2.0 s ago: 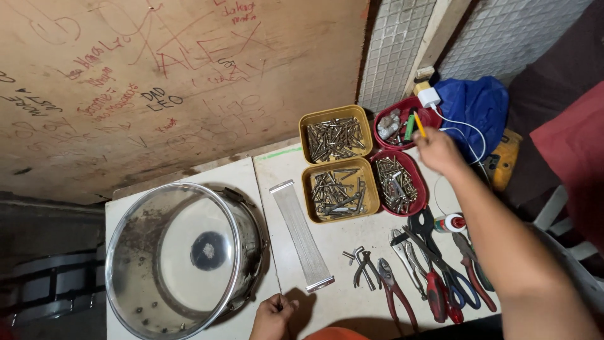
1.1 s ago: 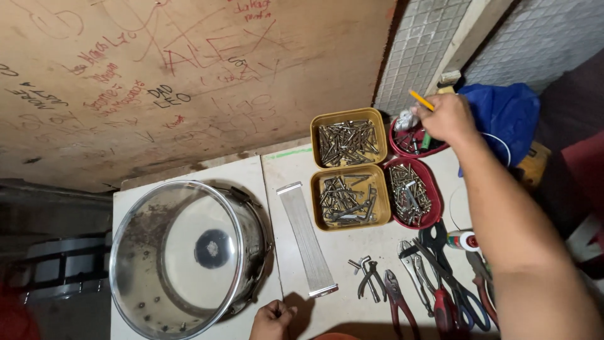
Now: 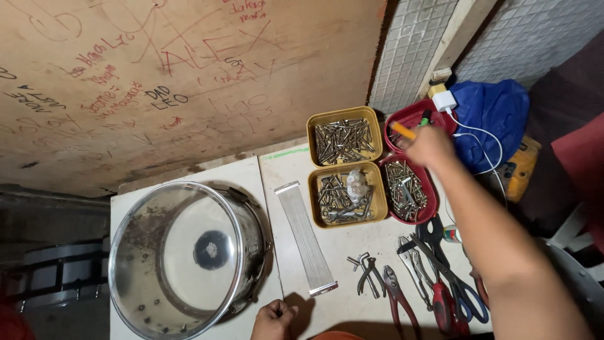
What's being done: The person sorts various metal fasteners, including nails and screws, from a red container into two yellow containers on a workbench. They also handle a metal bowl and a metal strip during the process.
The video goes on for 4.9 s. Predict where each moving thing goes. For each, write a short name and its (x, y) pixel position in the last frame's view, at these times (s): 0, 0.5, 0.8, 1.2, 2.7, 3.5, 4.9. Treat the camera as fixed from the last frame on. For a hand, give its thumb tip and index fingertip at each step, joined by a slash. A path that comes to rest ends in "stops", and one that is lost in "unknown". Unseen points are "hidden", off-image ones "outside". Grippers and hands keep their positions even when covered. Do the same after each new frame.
yellow pencil: (405, 132) (421, 112) (427, 135) (385, 183) (343, 202) stops
green marker with black cap: (425, 120) (425, 120) (418, 148) (378, 191) (344, 218) stops
small silver metal key: (407, 187) (407, 187) (407, 187) hidden hidden hidden (381, 190)
right hand: (400, 143)/(411, 140) (406, 131)/(426, 124) (415, 143)/(414, 147) (377, 202)/(369, 191) (367, 191)/(362, 179) (400, 212)/(400, 206) (383, 192)/(380, 189)

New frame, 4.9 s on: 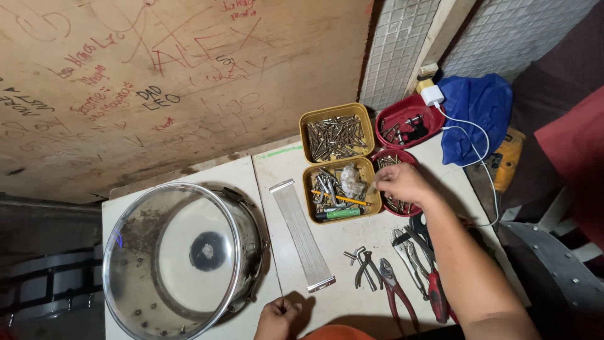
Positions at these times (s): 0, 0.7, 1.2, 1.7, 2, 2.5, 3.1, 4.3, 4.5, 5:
red oval container: (410, 122) (409, 121) (410, 124) (406, 154) (388, 186) (347, 257) (318, 329) (317, 324) stops
bunch of black and metal fittings: (416, 127) (416, 127) (416, 128) (414, 151) (401, 174) (361, 251) (328, 325) (327, 317) stops
left hand: (299, 304)/(287, 315) (296, 304)/(285, 315) (295, 303)/(284, 315) (299, 298)/(283, 310) (309, 281)/(298, 302) (317, 291)/(313, 288) outside (330, 202)/(332, 190) (333, 194)/(329, 196) (287, 308)/(282, 298)
right hand: (377, 187)/(373, 184) (405, 138)/(407, 147) (415, 134)/(412, 142) (420, 166)/(414, 175) (398, 217)/(393, 217) (348, 296)/(342, 298) outside outside outside (355, 338)/(358, 331)

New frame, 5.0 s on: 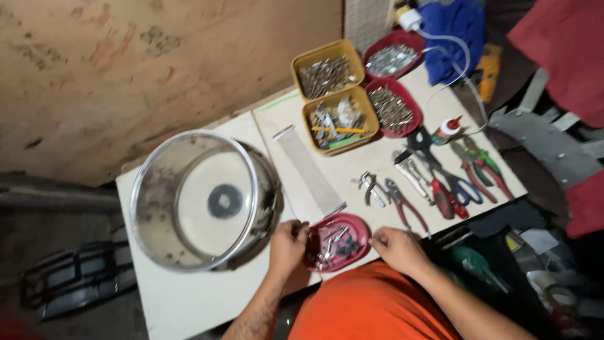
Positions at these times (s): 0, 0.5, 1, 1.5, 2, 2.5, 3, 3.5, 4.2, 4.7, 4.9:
red oval container: (337, 243) (337, 243) (333, 241) (326, 230) (340, 165) (346, 173) (349, 188) (352, 184) (373, 176) (389, 154) (388, 145)
bunch of black and metal fittings: (346, 246) (346, 246) (339, 241) (339, 226) (351, 157) (348, 158) (350, 174) (361, 172) (335, 119) (345, 126) (345, 126)
left hand: (306, 229)/(300, 224) (304, 256)/(297, 250) (310, 251)/(307, 243) (297, 239)/(295, 245) (321, 195)/(316, 202) (349, 174)/(354, 157) (354, 193)/(360, 172) (356, 182)/(359, 170) (328, 129)/(322, 122) (330, 133)/(330, 132) (342, 136)/(340, 132)
right hand: (372, 242)/(373, 238) (340, 258)/(340, 234) (346, 254)/(340, 231) (341, 236)/(347, 223) (350, 181)/(351, 169) (362, 196)/(362, 177) (368, 208)/(367, 190) (372, 201)/(372, 185) (395, 188)/(395, 174) (402, 168)/(401, 156) (404, 159)/(402, 146)

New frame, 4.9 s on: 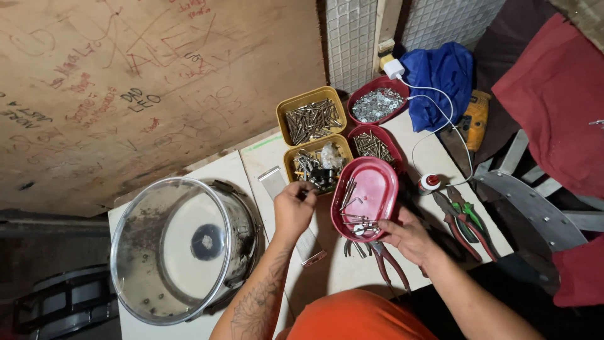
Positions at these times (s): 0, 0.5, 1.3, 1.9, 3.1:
red oval container: (364, 200) (360, 203) (362, 205) (362, 206) (312, 257)
left hand: (315, 192)/(313, 188) (356, 213)/(362, 204) (322, 199)/(315, 193) (318, 201)/(310, 193) (284, 190)/(295, 185)
right hand: (376, 220)/(377, 204) (370, 224)/(370, 208) (375, 223)/(374, 209) (377, 225)/(376, 209) (327, 260)/(334, 246)

